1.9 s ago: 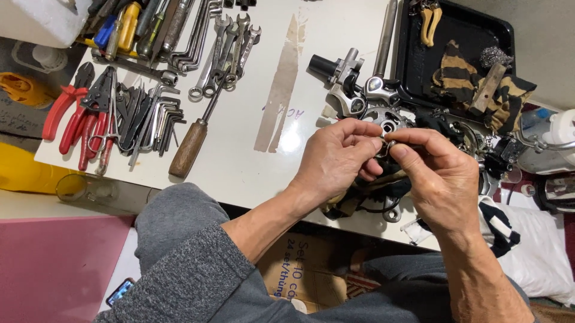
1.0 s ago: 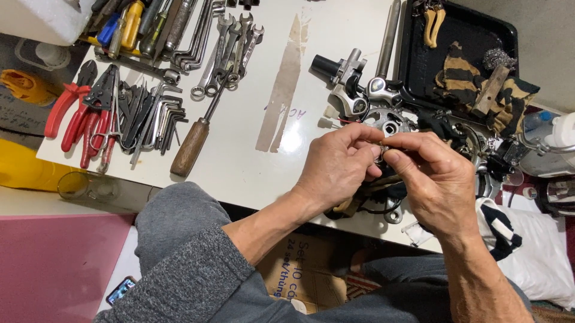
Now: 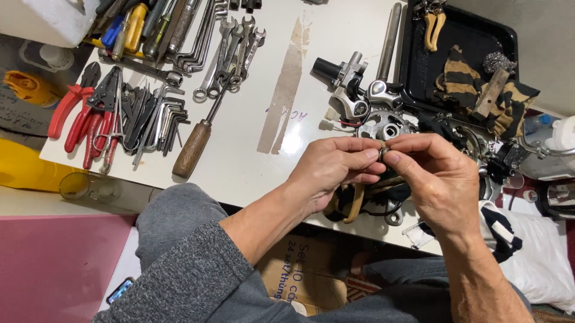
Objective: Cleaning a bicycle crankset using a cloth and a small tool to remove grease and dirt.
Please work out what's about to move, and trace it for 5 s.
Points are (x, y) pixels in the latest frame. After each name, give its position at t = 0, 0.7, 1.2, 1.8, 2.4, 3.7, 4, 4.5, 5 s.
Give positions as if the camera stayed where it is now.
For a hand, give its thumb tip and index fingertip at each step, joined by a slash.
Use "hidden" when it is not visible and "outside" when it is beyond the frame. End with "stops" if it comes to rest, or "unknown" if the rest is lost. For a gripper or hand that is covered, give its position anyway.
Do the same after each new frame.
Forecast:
small shiny metal ring part: (382, 154) (380, 157) (369, 160) (373, 170) (377, 175) stops
left hand: (378, 155)/(382, 148) (377, 152)/(378, 145) (365, 153)/(367, 149) (368, 159)/(368, 157) (372, 163)/(376, 158) (369, 173)/(380, 167) (367, 170)/(379, 164) (376, 162)/(374, 158) (372, 165)/(378, 162)
right hand: (389, 155)/(391, 147) (386, 163)/(390, 158) (372, 169)/(377, 166) (373, 181)/(370, 166) (374, 183)/(367, 167) (372, 188)/(376, 173) stops

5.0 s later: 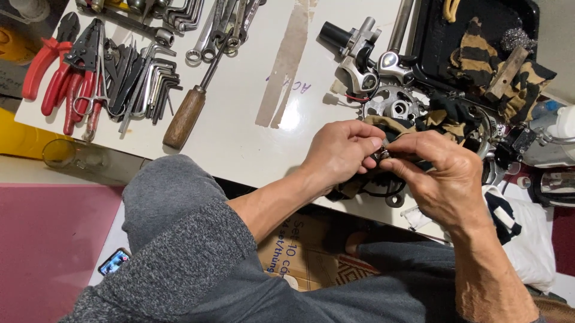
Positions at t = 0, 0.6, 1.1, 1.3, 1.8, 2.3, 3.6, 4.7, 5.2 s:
tan and black striped cloth: (377, 177) (377, 178) (379, 179) (380, 180) (397, 133) (401, 132) (405, 130) (405, 130) (397, 130)
left hand: (379, 141)/(385, 139) (386, 145)/(391, 138) (388, 142)/(390, 141) (390, 141)/(386, 146) (394, 135)/(383, 150) (396, 136)/(384, 154) (385, 142)/(392, 143) (381, 147)/(392, 143) (380, 141)/(380, 149)
right hand: (378, 163)/(384, 150) (386, 163)/(391, 150) (384, 162)/(390, 152) (385, 162)/(391, 152) (385, 162)/(390, 149) (385, 162)/(391, 148) (385, 156)/(390, 146) stops

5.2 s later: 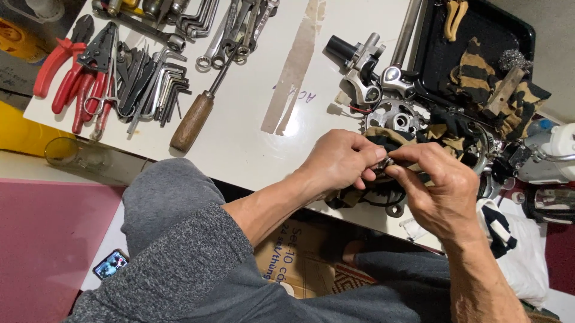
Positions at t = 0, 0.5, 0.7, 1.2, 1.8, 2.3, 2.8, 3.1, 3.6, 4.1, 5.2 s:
small shiny metal ring part: (385, 162) (375, 156) (368, 157) (370, 157) (369, 159) (367, 159) (365, 162) stops
left hand: (384, 151)/(383, 159) (369, 155)/(365, 150) (358, 153)/(361, 155) (358, 154)/(363, 157) (358, 154)/(360, 157) (357, 154)/(361, 157) (355, 157)/(358, 163) (355, 156)/(358, 163) (357, 155)/(359, 164) stops
right hand: (389, 163)/(392, 156) (375, 157)/(374, 148) (371, 158)/(374, 150) (375, 155)/(375, 151) (376, 156)/(378, 158) (372, 162)/(375, 161) (370, 163)/(373, 161) stops

